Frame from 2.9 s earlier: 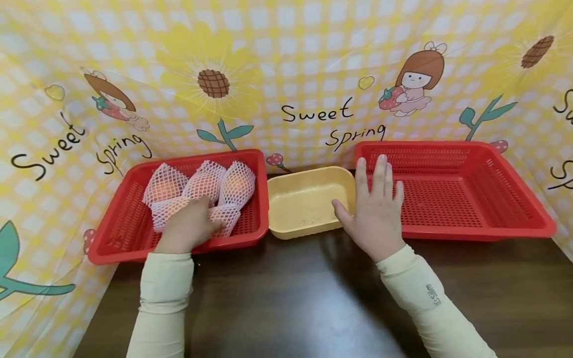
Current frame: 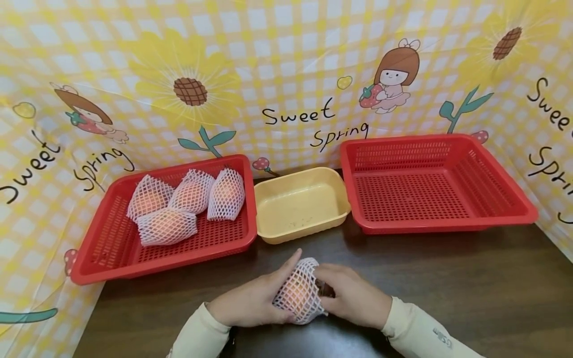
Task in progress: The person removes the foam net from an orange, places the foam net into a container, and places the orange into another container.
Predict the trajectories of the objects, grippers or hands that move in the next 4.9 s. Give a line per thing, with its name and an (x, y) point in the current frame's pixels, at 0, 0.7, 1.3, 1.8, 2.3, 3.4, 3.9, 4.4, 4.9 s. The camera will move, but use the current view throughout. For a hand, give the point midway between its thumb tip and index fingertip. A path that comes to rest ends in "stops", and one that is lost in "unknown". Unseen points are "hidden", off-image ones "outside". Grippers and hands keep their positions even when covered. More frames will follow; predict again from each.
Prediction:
orange: (295, 292) (324, 257) (328, 270) (336, 267) (362, 229) (364, 165) (362, 171) stops
white foam net: (300, 291) (290, 259) (287, 180) (271, 201) (274, 210) stops
left hand: (291, 277) (269, 251) (281, 194) (284, 207) (319, 195) (361, 196) unknown
right hand: (302, 293) (310, 255) (310, 264) (318, 263) (347, 222) (353, 165) (351, 169) (355, 172) (359, 156)

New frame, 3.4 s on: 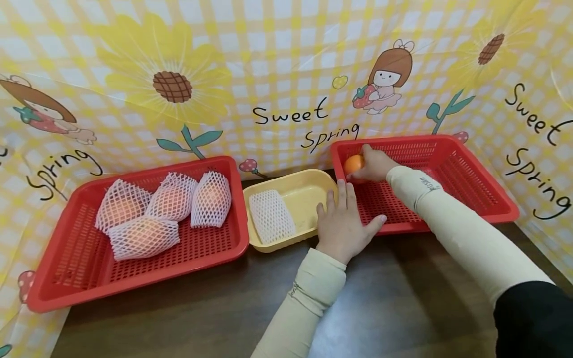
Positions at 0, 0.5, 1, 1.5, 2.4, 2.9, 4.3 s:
right hand: (344, 166) (341, 170) (346, 172) (350, 157) (362, 190) (328, 205) (211, 227)

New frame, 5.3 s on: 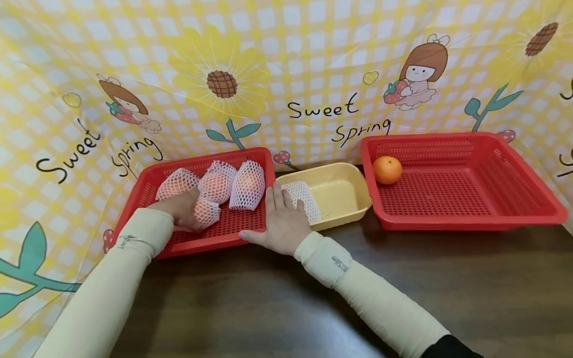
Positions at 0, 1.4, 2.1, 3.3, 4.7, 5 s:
orange: (201, 211) (171, 194) (198, 204) (319, 255) (351, 250) (374, 258)
white foam net: (204, 211) (176, 194) (204, 204) (325, 256) (331, 258) (322, 199)
left hand: (193, 211) (170, 194) (195, 204) (311, 253) (314, 250) (295, 200)
right hand: (247, 209) (246, 208) (270, 213) (333, 248) (339, 247) (357, 250)

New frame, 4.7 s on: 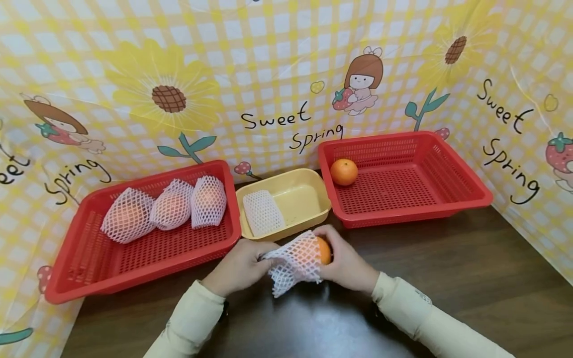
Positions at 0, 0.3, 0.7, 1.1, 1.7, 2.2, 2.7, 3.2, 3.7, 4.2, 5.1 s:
orange: (312, 253) (334, 258) (334, 265) (352, 227) (373, 151) (368, 168) stops
white foam net: (294, 263) (281, 205) (279, 180) (296, 197) stops
left hand: (277, 257) (255, 209) (280, 182) (301, 197) (336, 192) (335, 193) unknown
right hand: (302, 251) (320, 252) (320, 261) (336, 220) (358, 147) (357, 163) (356, 162) (356, 155) (367, 145) (371, 185) (248, 218)

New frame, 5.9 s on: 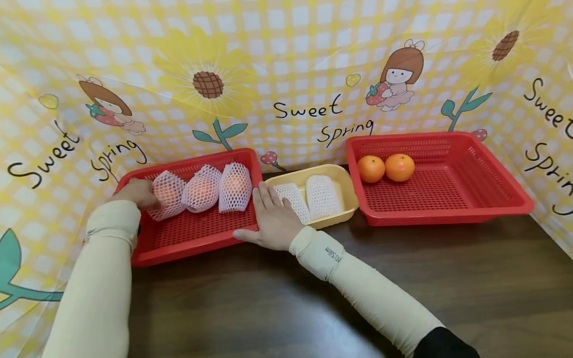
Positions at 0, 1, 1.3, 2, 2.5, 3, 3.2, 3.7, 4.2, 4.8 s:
orange: hidden (161, 173) (187, 185) (312, 256) (317, 269) (329, 261) (344, 255) (349, 261) (362, 260) (418, 249)
white foam net: hidden (167, 172) (194, 183) (317, 254) (321, 269) (315, 260) (309, 246) (320, 182) (317, 197) (306, 194)

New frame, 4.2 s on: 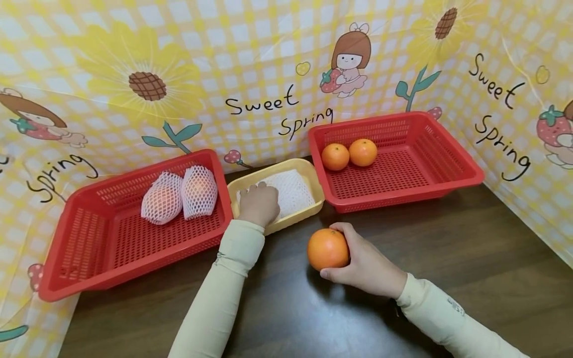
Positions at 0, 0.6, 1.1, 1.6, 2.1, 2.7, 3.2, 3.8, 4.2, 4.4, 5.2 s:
orange: (328, 251) (379, 233) (424, 150) (395, 134) (390, 150) stops
white foam net: (284, 192) (272, 190) stops
left hand: (266, 204) (334, 176) stops
right hand: (316, 248) (363, 229) (407, 147) (384, 128) (378, 147) (379, 144) (378, 145) (379, 145) (380, 130) (384, 130) (331, 189)

